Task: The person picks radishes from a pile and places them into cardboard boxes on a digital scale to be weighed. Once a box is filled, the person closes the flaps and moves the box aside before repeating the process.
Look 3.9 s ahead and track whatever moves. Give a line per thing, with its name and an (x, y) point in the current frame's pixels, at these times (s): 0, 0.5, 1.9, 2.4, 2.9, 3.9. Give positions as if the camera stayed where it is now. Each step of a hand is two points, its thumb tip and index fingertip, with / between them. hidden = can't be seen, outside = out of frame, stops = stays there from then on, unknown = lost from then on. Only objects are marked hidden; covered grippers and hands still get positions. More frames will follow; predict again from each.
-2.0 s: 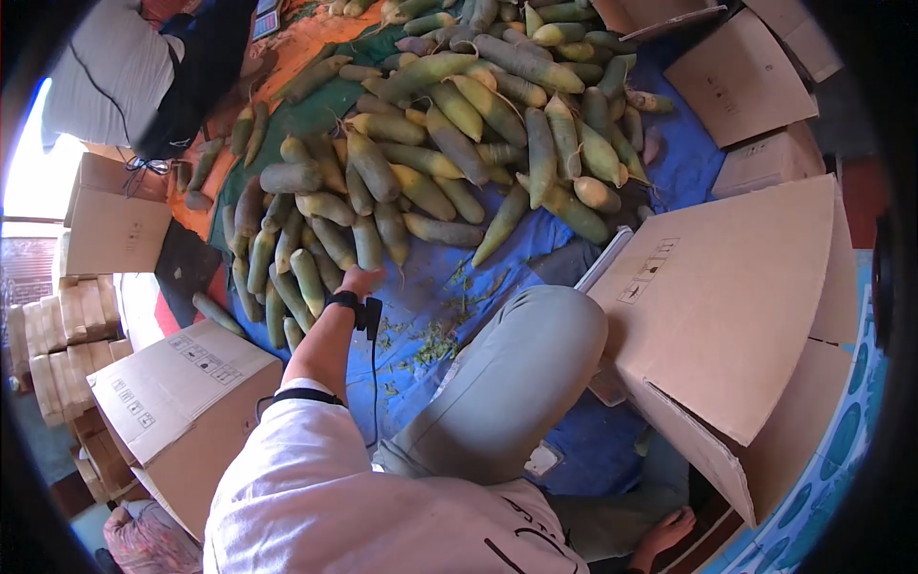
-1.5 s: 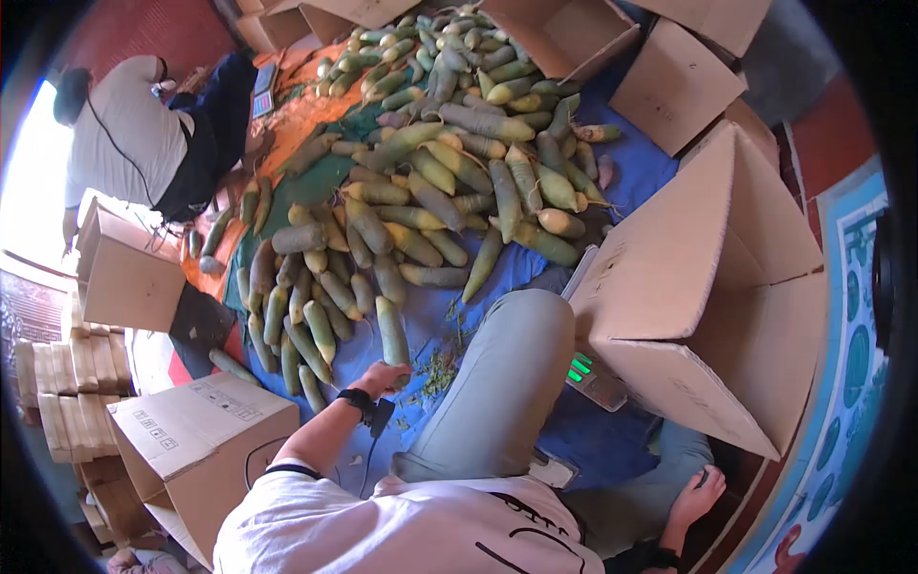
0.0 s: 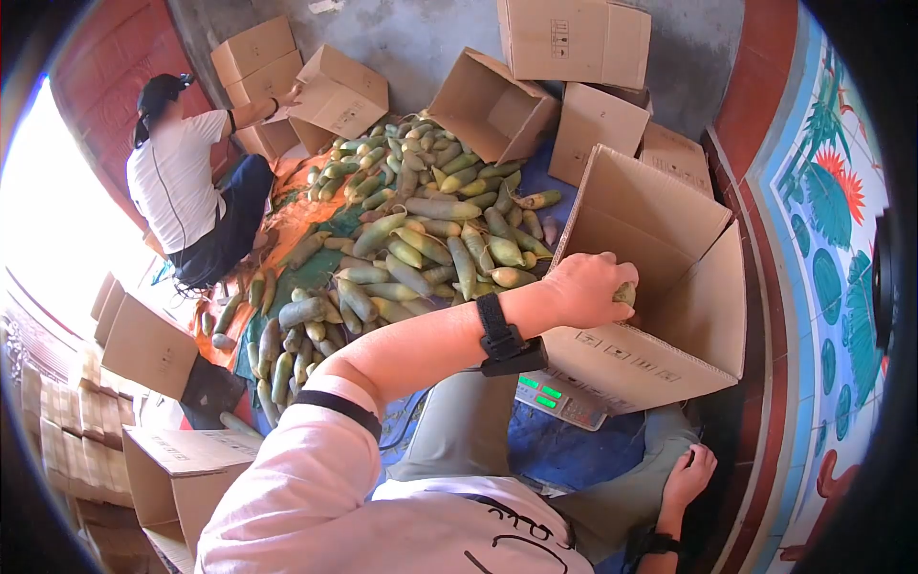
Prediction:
green radish with yellow tip: (321, 387) (321, 387) (321, 387) (321, 387) (321, 387) (375, 363)
left hand: (623, 310)/(625, 283) (518, 268)/(528, 252) (364, 487)/(364, 489) (348, 460)/(340, 458) (363, 443)/(365, 442) (354, 364)/(364, 369)
right hand: (690, 454)/(696, 448) (691, 455)/(696, 448) (680, 422)/(683, 416) (677, 427)/(679, 422) (679, 443)/(681, 435) (672, 444)/(675, 437)

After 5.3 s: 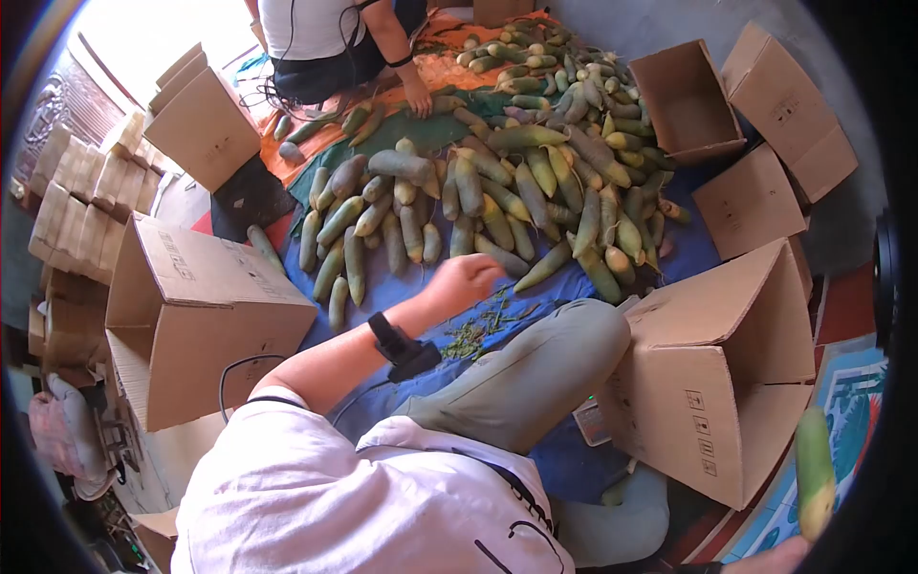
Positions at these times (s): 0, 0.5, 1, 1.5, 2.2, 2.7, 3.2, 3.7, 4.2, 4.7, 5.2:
short green radish: (339, 303) (339, 303) (339, 303) (341, 293) (450, 304) (586, 349) (642, 396) hidden hidden hidden hidden
dark green radish: (354, 263) (354, 263) (354, 263) (354, 263) (354, 263) (354, 263) (354, 263) (354, 263) (363, 260) (366, 268) (407, 318)
left hand: (496, 277)/(500, 281) (361, 317)/(356, 312) (348, 308)/(335, 301) (353, 309)/(330, 301) (453, 309)/(447, 294) (551, 363)/(590, 336) (587, 370)/(614, 335) (397, 298)/(393, 289) (396, 294)/(387, 274) (393, 308)/(385, 297) (404, 320)/(388, 302)

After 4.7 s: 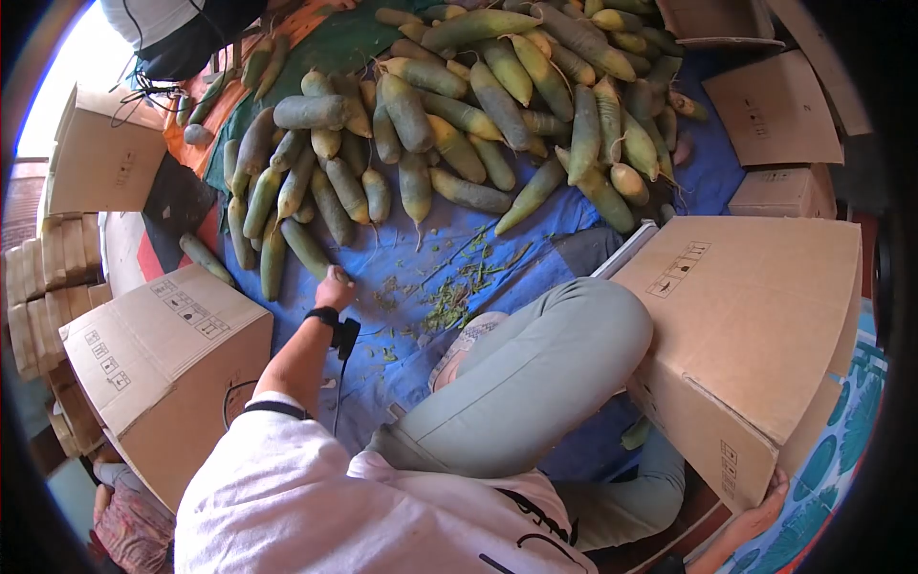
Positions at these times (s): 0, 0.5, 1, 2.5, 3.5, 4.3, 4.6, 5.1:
dark green radish: (307, 250) (370, 301) (405, 303) (788, 510) hidden hidden hidden hidden
small pale radish with long root: (376, 194) (376, 194) (376, 194) (376, 194) (376, 194) (375, 190) (384, 204) (442, 300)
left hand: (353, 284)/(341, 272) (368, 300)/(344, 282) (406, 305)/(390, 277) (515, 335)/(527, 308) (400, 259)/(385, 238) (396, 221)/(385, 198) (402, 225)/(401, 215) (448, 313)/(450, 311)
right hand: (785, 487)/(779, 467) (783, 487)/(777, 467) (782, 486)/(774, 470) (784, 525)/(798, 518) (783, 485)/(781, 473) stops

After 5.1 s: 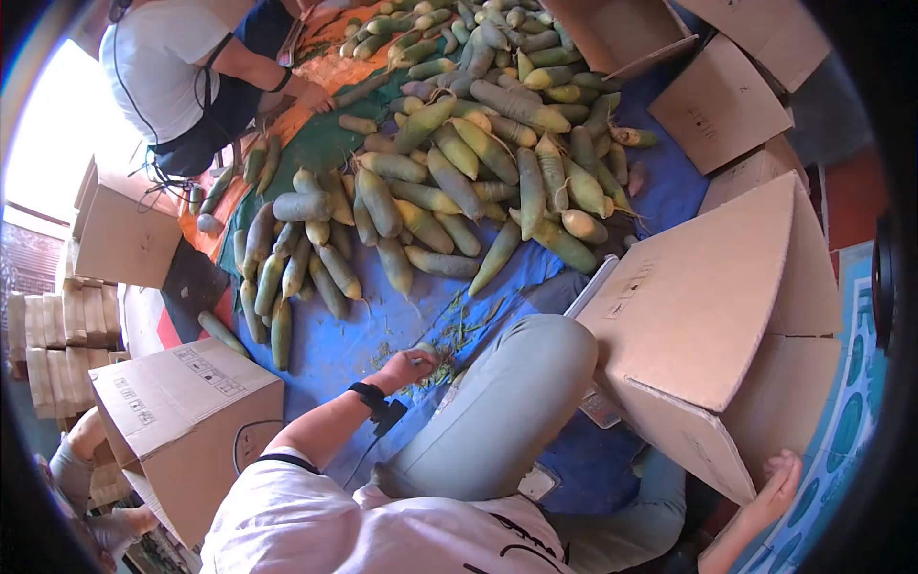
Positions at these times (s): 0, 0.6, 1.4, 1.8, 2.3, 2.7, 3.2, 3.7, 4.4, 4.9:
small pale radish with long root: (423, 354) (795, 456) hidden hidden hidden hidden hidden hidden hidden hidden
left hand: (430, 366)/(433, 365) (669, 449)/(700, 442) (692, 463)/(747, 452) (684, 459)/(745, 450) (676, 459)/(742, 449) (673, 459)/(745, 453) (670, 448)/(745, 421) (494, 266)/(492, 238) (528, 238)/(512, 222) (541, 222)/(528, 236)
right hand: (789, 462)/(783, 453) (777, 490)/(783, 488) outside outside outside outside (700, 534)/(705, 529) (710, 516)/(713, 511) stops

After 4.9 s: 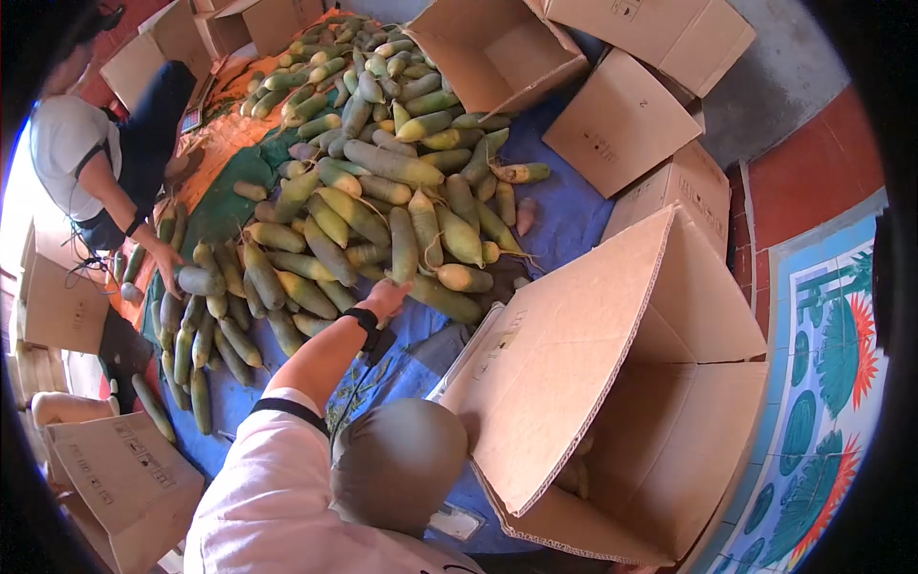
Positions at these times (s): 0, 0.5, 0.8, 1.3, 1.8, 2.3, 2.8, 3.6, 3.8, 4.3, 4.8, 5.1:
long grey-green radish: (403, 245) (355, 365) (333, 399) (373, 410) (604, 573) hidden hidden hidden hidden hidden hidden hidden
left hand: (412, 281)/(402, 296) (344, 375)/(329, 397) (330, 402)/(313, 422) (329, 453)/(330, 465) outside/(526, 569) (446, 476)/(436, 488) (360, 373)/(363, 386) (347, 382)/(338, 371) (353, 381)/(340, 362) (375, 362)/(358, 344) (376, 349)/(367, 359) (376, 345)/(366, 367)

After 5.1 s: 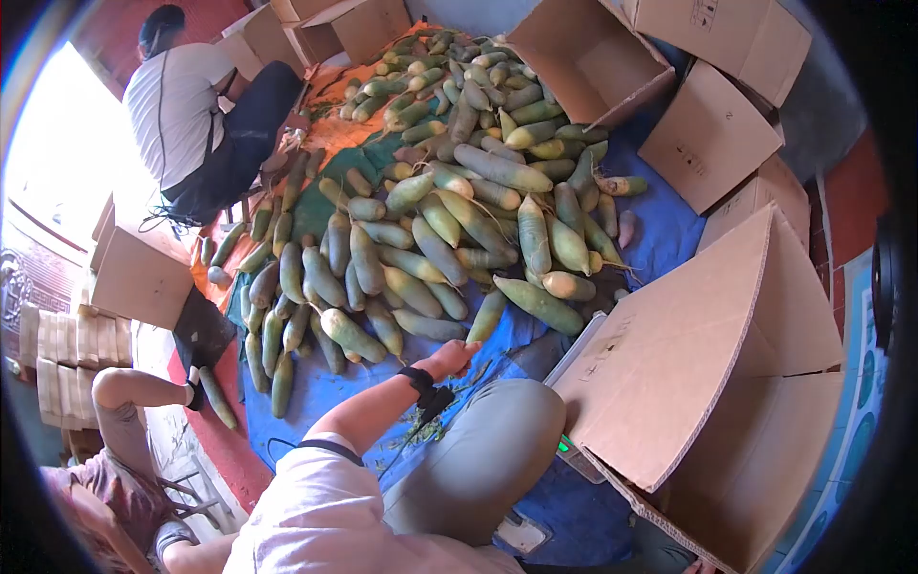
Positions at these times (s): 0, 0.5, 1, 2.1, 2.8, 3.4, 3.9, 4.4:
long tapered green radish: (486, 319) (440, 383) (442, 385) (539, 331) (479, 299) (501, 297) stops
left hand: (481, 344)/(468, 365) (433, 386)/(416, 408) (436, 380)/(418, 401) (429, 352)/(445, 375) (440, 272)/(445, 282) (477, 418)/(498, 409) (486, 446)/(488, 431) (494, 455)/(508, 443)
right hand: (699, 560)/(701, 559) (699, 568)/(700, 564) (695, 573)/(698, 569) outside (698, 573)/(702, 569) (706, 566)/(709, 563) (711, 554)/(713, 550) (808, 508)/(810, 500)

